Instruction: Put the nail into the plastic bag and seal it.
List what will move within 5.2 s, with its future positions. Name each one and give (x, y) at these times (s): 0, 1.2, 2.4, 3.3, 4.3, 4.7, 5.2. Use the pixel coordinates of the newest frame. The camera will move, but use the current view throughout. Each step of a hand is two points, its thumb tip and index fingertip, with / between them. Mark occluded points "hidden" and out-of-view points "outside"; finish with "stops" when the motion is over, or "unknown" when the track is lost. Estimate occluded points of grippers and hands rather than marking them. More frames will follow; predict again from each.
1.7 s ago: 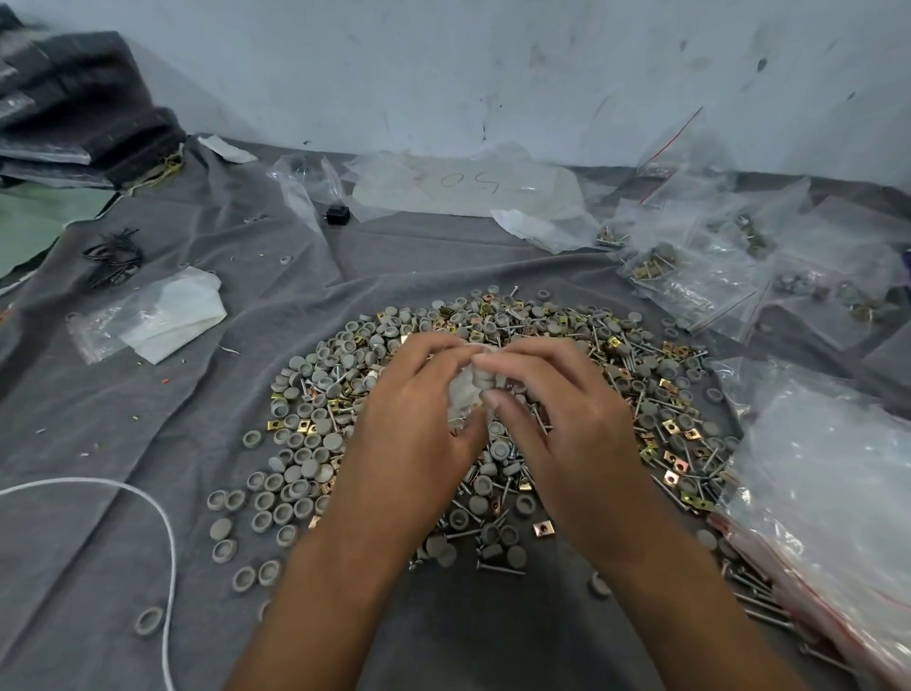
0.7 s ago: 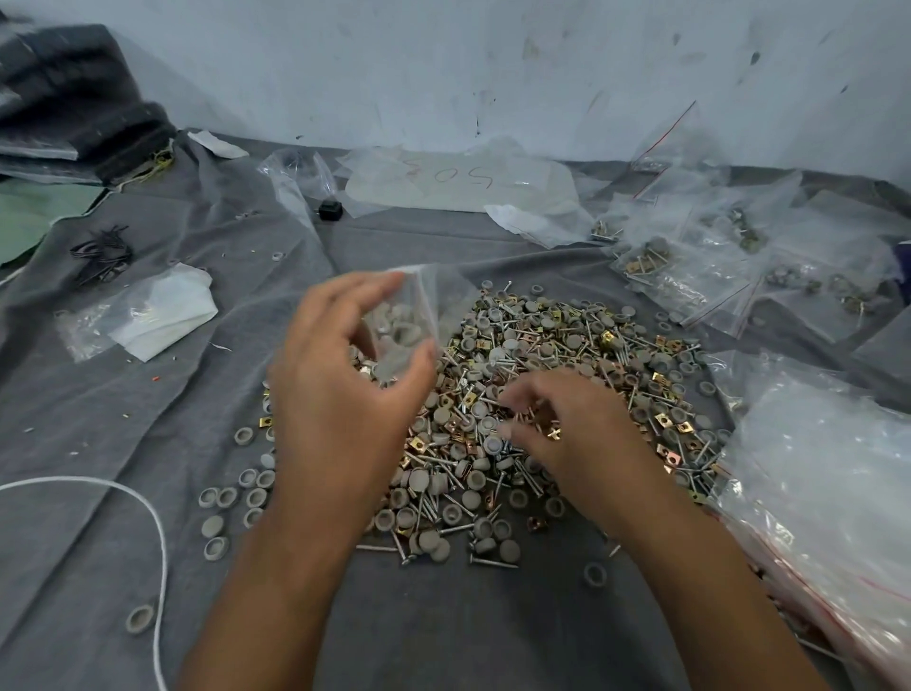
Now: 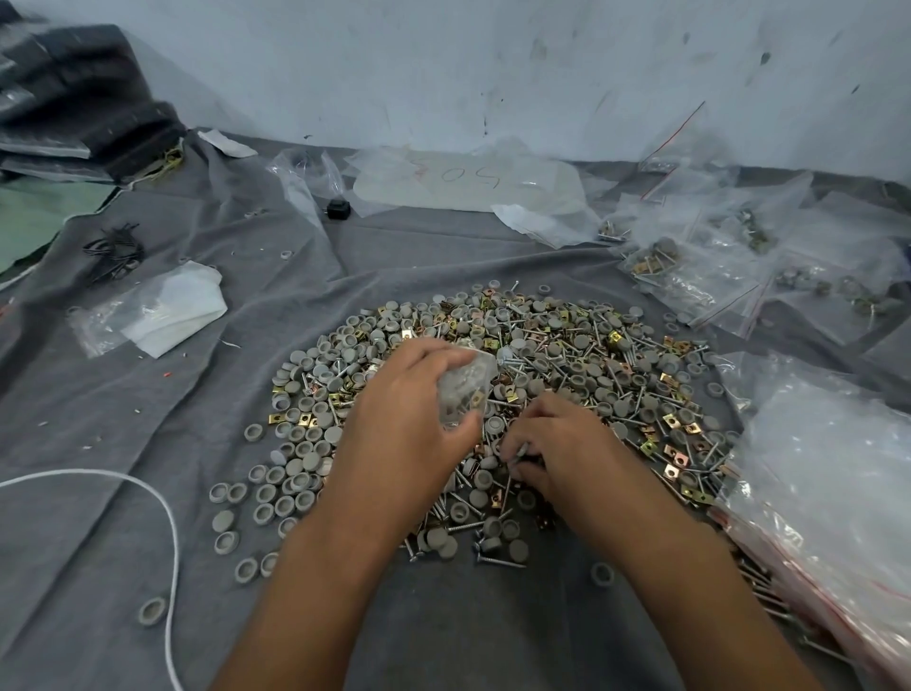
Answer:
clear zip bag with nails, clips and caps: (464, 388) (483, 394) (468, 389) (455, 373) (474, 388) stops
small bunch of steel nails: hidden hidden hidden (489, 468) (533, 366) (501, 372) hidden
left hand: (485, 411)/(478, 345) (511, 424)/(499, 357) (497, 408)/(483, 342) (476, 397)/(464, 332) (496, 414)/(488, 346) (503, 411)/(492, 347) (492, 414)/(483, 344)
right hand: (503, 464)/(495, 456) (514, 383)/(511, 356) (505, 383)/(504, 375) (483, 469)/(494, 463) (536, 370)/(543, 363) (509, 373)/(509, 363) (504, 438)/(499, 429)

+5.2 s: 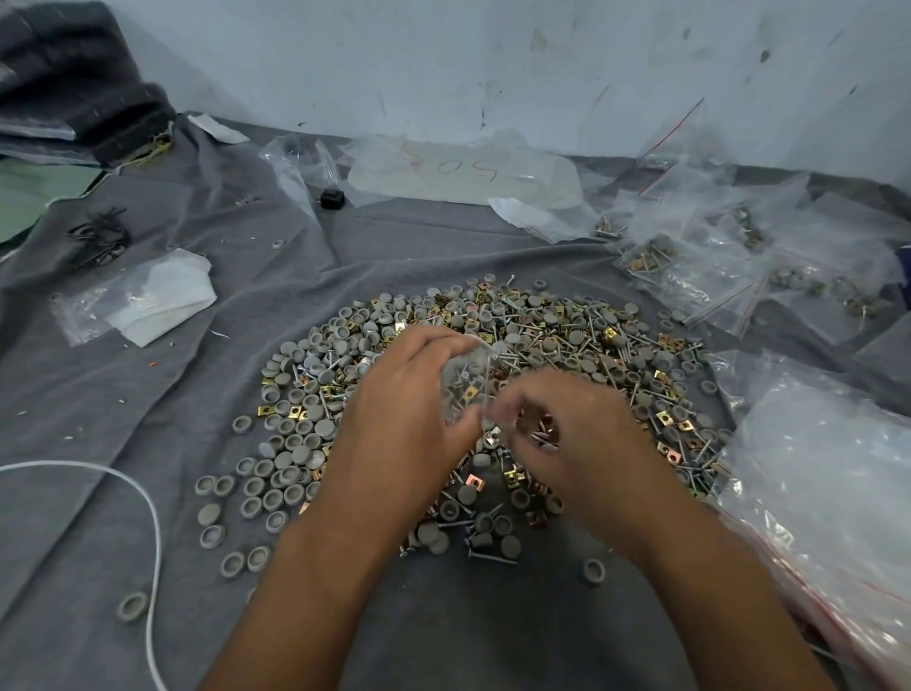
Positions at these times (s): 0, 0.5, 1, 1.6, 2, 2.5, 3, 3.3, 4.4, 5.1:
clear zip bag with nails, clips and caps: (465, 382) (468, 379) (465, 377) (471, 381) (466, 379) (444, 361) (446, 363) (447, 364) (468, 377) (395, 293)
steel nail: hidden hidden (516, 428) (495, 368) hidden hidden hidden hidden hidden hidden
steel nail: hidden hidden hidden hidden hidden hidden hidden (456, 498) (478, 378) hidden
left hand: (485, 408)/(478, 337) (488, 404)/(482, 336) (487, 402)/(479, 330) (490, 407)/(485, 336) (492, 403)/(482, 333) (459, 387)/(458, 320) (465, 390)/(458, 320) (465, 391)/(459, 322) (491, 396)/(481, 332) (402, 311)/(382, 240)
right hand: (498, 433)/(493, 424) (469, 518)/(481, 500) (513, 439)/(528, 446) (508, 382)/(512, 377) (492, 383)/(502, 389) (452, 508)/(459, 494) (466, 476)/(477, 480) (451, 483)/(456, 481) (489, 385)/(488, 377) (483, 453)/(473, 434)

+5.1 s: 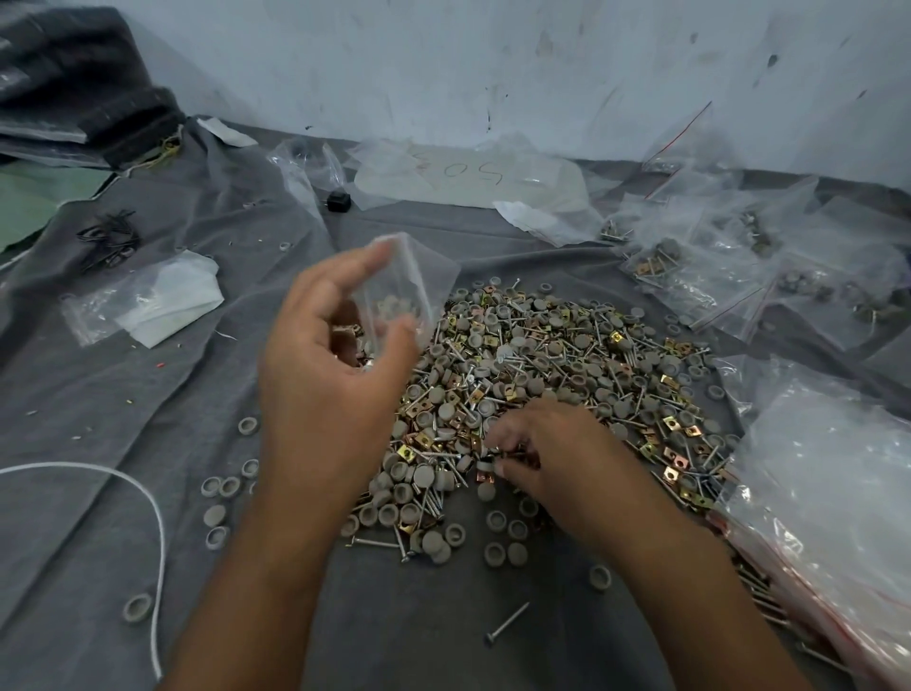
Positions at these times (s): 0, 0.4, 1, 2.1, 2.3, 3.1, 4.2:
clear zip bag with nails, clips and caps: (403, 296) (341, 299) (373, 321) (455, 381) (455, 382) (422, 358) (448, 368)
left hand: (409, 314)/(390, 243) (312, 298)/(309, 231) (302, 305)/(324, 264) (482, 389)/(480, 337) (484, 389)/(478, 338) (448, 374)/(435, 315) (473, 385)/(465, 324)
right hand: (488, 457)/(479, 438) (453, 453)/(444, 441) (419, 442)/(405, 428) (479, 370)/(475, 350) (477, 374)/(477, 358) (493, 327)/(483, 332) (511, 348)/(501, 358)

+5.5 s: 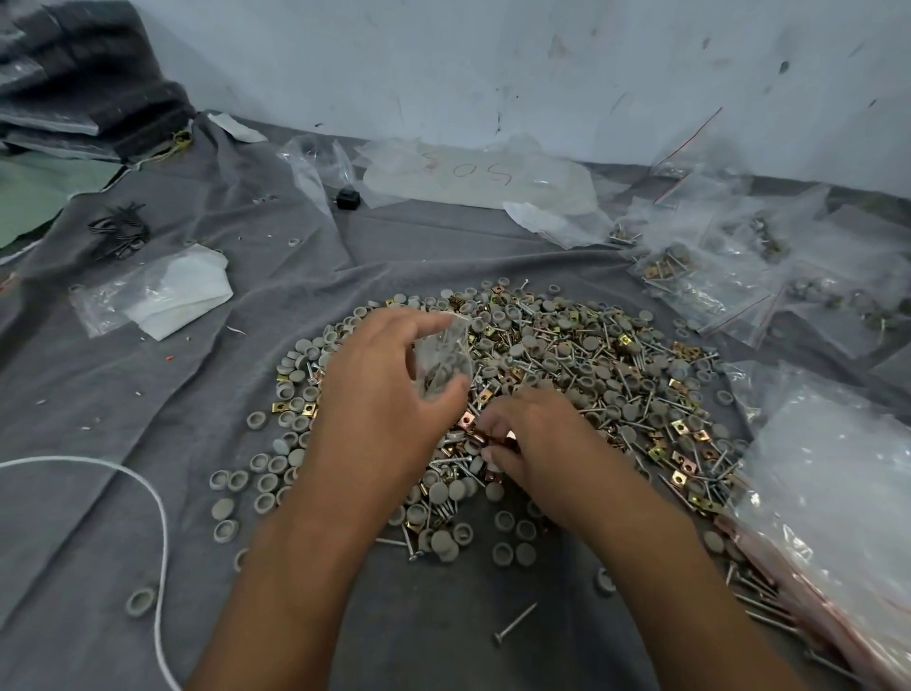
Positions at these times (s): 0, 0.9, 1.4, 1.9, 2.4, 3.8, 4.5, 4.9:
clear zip bag with nails, clips and caps: (441, 356) (479, 372) (522, 394) (530, 380) (536, 398) (545, 405) (562, 412) (574, 386)
left hand: (469, 375)/(458, 312) (530, 399)/(507, 332) (528, 380)/(518, 345) (520, 350)/(480, 306) (534, 359)/(484, 304) (539, 363)/(490, 316) (521, 374)/(510, 330) (536, 363)/(484, 283)
right hand: (483, 438)/(474, 422) (524, 344)/(516, 307) (573, 328)/(553, 337) (574, 341)/(562, 355) (565, 342)/(554, 354) (547, 363)/(543, 363) (600, 354)/(567, 348) (598, 314)/(595, 338)

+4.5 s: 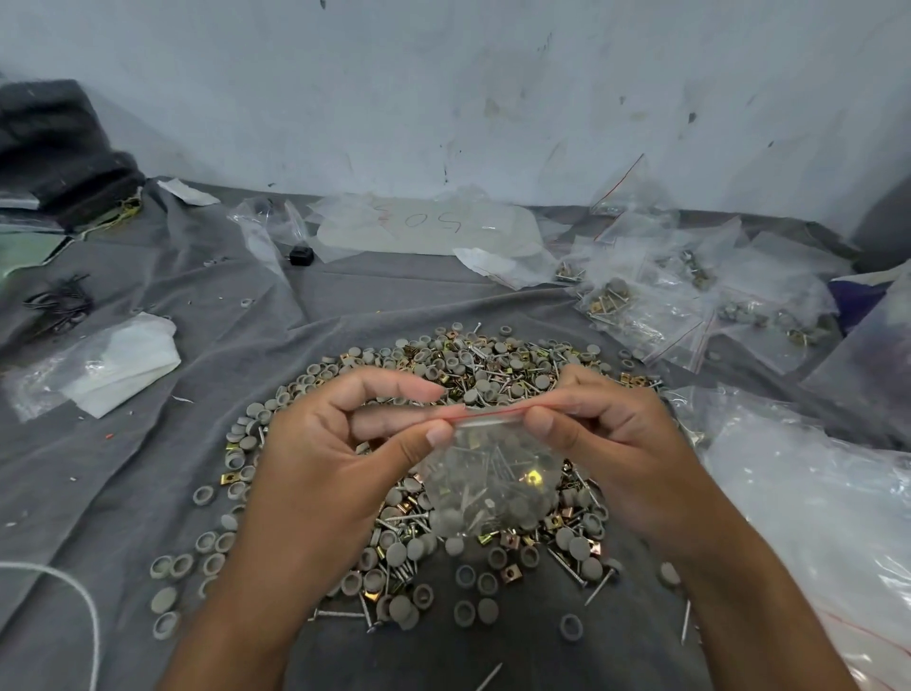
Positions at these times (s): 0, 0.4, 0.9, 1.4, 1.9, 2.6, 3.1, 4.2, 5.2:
clear zip bag with nails, clips and caps: (491, 470) (506, 443) (632, 326) stops
clear zip bag: hidden hidden hidden hidden (580, 417) (481, 421) (463, 426) (429, 375) (454, 450)
left hand: (452, 435)/(439, 392) (461, 425)/(411, 349) (410, 393)/(383, 347) (427, 403)/(413, 361) (509, 432)/(510, 399) (490, 439)/(460, 412) (431, 422)/(451, 423) (401, 412)/(400, 351) (476, 485)/(456, 412)
right hand: (525, 408)/(496, 404) (518, 371)/(523, 391) (663, 308)/(683, 315) (785, 571)/(816, 551) (604, 407)/(638, 468) (471, 420)/(484, 448) (492, 426)/(495, 454) (455, 603)/(454, 580) (524, 431)/(494, 422)

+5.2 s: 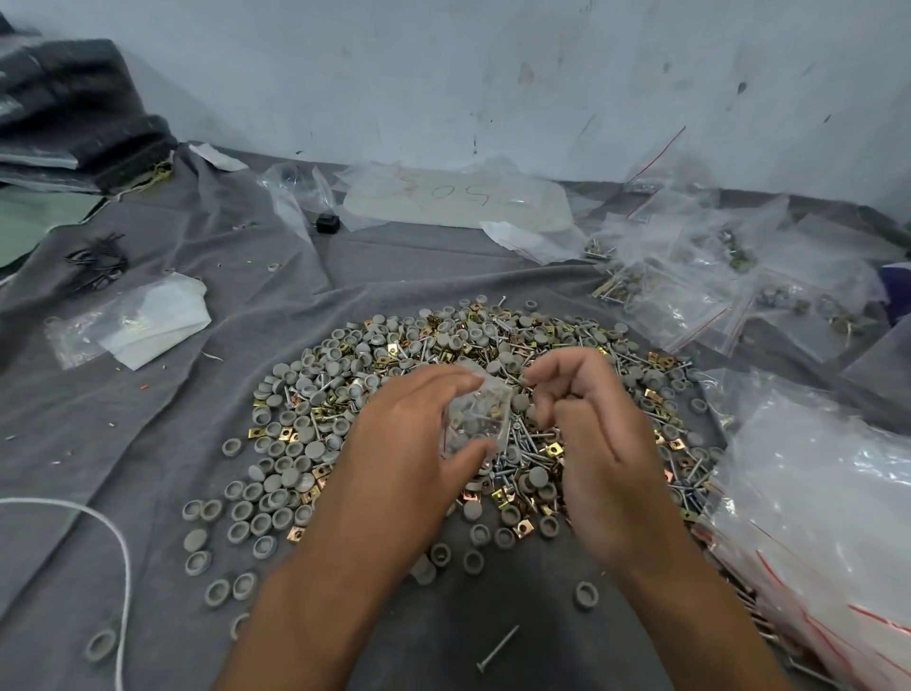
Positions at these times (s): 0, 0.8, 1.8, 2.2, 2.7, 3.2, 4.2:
clear zip bag: (478, 413) (444, 391) (455, 404) (455, 404) (449, 403) (460, 412) (457, 411)
gray plastic caps: hidden hidden hidden (422, 549) (422, 549) (483, 403) hidden
left hand: (499, 449)/(482, 376) (471, 419)/(448, 352) (477, 439)/(459, 364) (475, 436)/(461, 364) (473, 433)/(456, 359) (482, 440)/(470, 370) (482, 430)/(467, 363)
right hand: (553, 395)/(523, 384) (450, 517)/(470, 489) (418, 599)/(418, 547) (416, 536)/(415, 523) (421, 547)/(417, 532) (489, 406)/(493, 392) (471, 413)/(471, 382)

